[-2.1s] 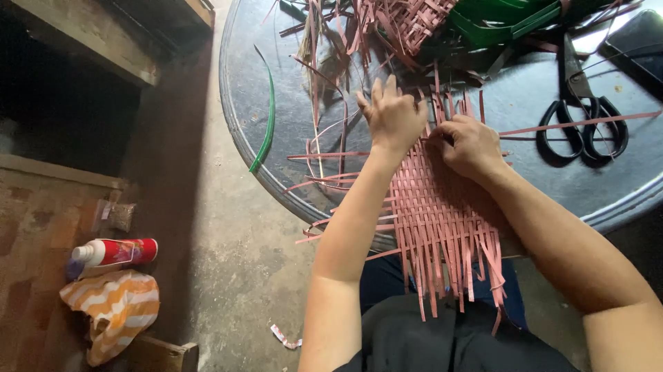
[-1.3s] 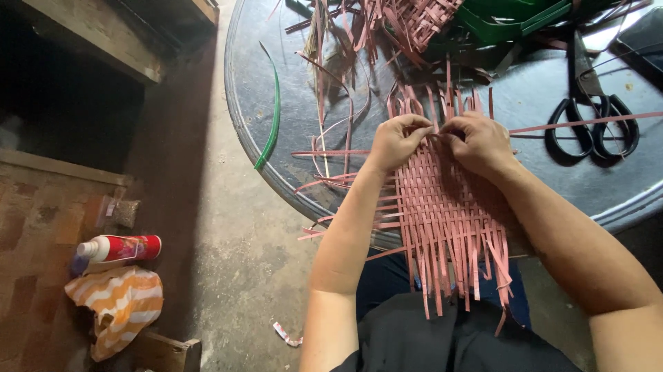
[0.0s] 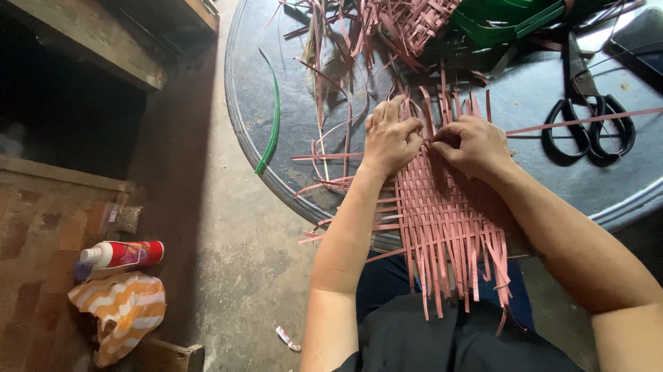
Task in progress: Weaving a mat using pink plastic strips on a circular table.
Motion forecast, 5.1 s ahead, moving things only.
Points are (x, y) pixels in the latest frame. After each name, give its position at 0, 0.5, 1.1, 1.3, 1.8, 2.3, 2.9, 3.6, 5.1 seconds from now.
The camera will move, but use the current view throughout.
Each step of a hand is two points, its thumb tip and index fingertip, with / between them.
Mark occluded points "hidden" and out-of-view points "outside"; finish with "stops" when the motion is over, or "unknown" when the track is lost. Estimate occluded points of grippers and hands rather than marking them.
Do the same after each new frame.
long pink plastic strip: (544, 126) (544, 127) (540, 125) (539, 127) (542, 126) (541, 125) (540, 126) (527, 123) (519, 121)
left hand: (415, 135)/(420, 127) (420, 122)/(418, 117) (421, 140)/(418, 134) (418, 145)/(422, 131) (420, 147)/(425, 133) (424, 146)/(428, 128) (425, 144)/(425, 119) (407, 144)/(405, 130) (412, 144)/(418, 139)

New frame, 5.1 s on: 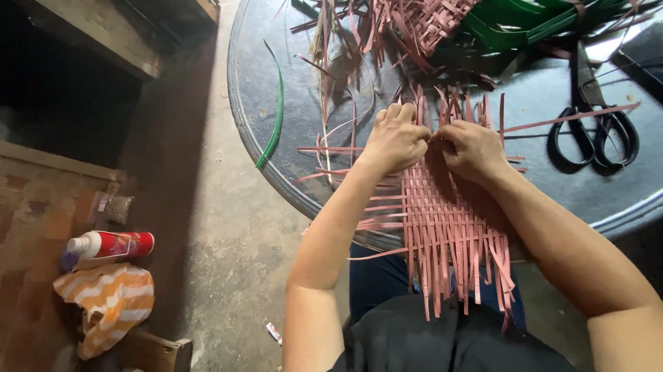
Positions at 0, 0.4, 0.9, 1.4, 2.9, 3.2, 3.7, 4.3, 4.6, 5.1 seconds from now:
left hand: (421, 145)/(427, 139) (424, 147)/(426, 141) (427, 149)/(420, 143) (408, 146)/(422, 135) (426, 132)/(424, 135) (415, 134)/(414, 137) (418, 148)/(414, 147) (407, 146)/(415, 143) (406, 151)/(415, 144) (410, 144)/(416, 134)

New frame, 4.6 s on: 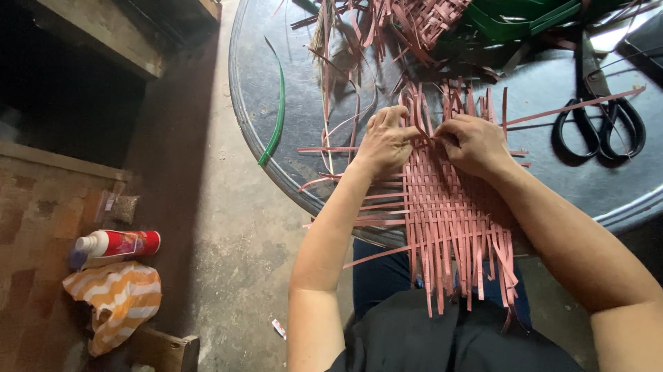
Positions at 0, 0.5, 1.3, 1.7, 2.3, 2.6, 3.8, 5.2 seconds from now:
left hand: (407, 147)/(416, 140) (411, 139)/(417, 129) (418, 124)/(410, 122) (425, 128)/(413, 120) (425, 130)/(403, 106) (431, 133)/(411, 122) (421, 137)/(421, 126) (420, 146)/(421, 133)

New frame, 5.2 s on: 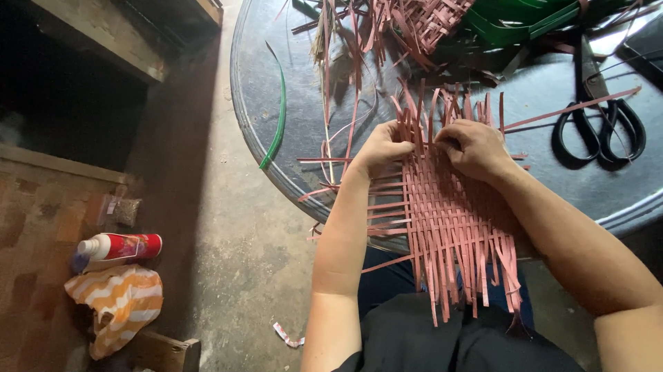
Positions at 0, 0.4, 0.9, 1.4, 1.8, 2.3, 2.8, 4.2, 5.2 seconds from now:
right hand: (437, 143)/(438, 140) (440, 142)/(439, 141) (439, 142)/(438, 142) (438, 144)/(438, 143) (437, 143)/(438, 142) (437, 143)/(438, 142) (437, 143)/(437, 142) (441, 145)/(438, 140) (478, 114)/(477, 106)

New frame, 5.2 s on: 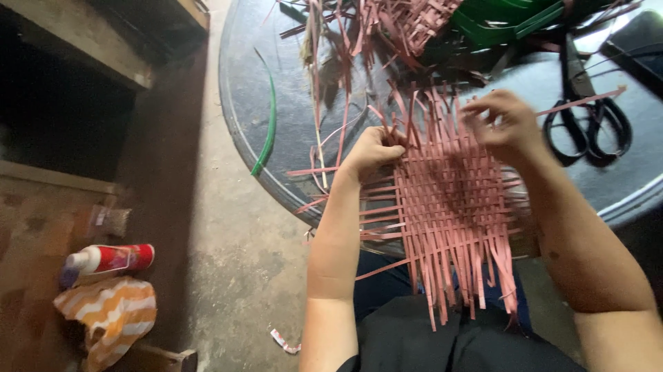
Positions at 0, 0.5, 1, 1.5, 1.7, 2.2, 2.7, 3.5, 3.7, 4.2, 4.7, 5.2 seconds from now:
long pink plastic strip: (518, 120) (510, 123) (496, 124) (501, 126) (502, 125) (501, 128) (504, 127) (506, 126) (505, 125) (503, 124) (491, 123) (484, 123)
left hand: (406, 154)/(411, 148) (402, 149)/(404, 143) (402, 147)/(402, 139) (405, 147)/(401, 137) (403, 145)/(399, 137) (401, 148)/(400, 137) (402, 151)/(402, 141) (401, 143)/(399, 138) (402, 142)/(398, 136) (399, 140)/(396, 137) (400, 137)/(399, 134) (404, 140)/(399, 137)
right hand: (466, 116)/(465, 108) (516, 120)/(501, 123) (503, 121)/(491, 122) (412, 155)/(406, 146) (409, 156)/(403, 143) (409, 149)/(404, 144) (419, 149)/(407, 146) (425, 131)/(421, 132) (422, 137)/(419, 135) (403, 152)/(401, 145) (402, 155)/(404, 148) (411, 147)/(409, 141)

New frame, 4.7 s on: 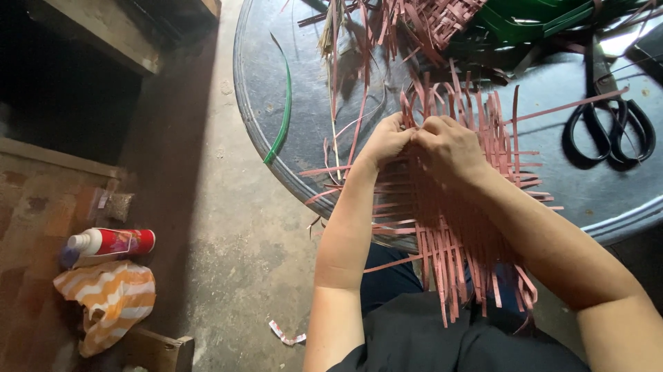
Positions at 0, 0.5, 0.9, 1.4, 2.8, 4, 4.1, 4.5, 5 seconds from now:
left hand: (420, 131)/(419, 128) (425, 133)/(420, 130) (427, 137)/(417, 138) (429, 142)/(422, 140) (420, 144)/(411, 135) (414, 144)/(411, 125) stops
right hand: (420, 149)/(423, 143) (432, 141)/(429, 134) (428, 147)/(427, 143) (427, 151)/(433, 147) stops

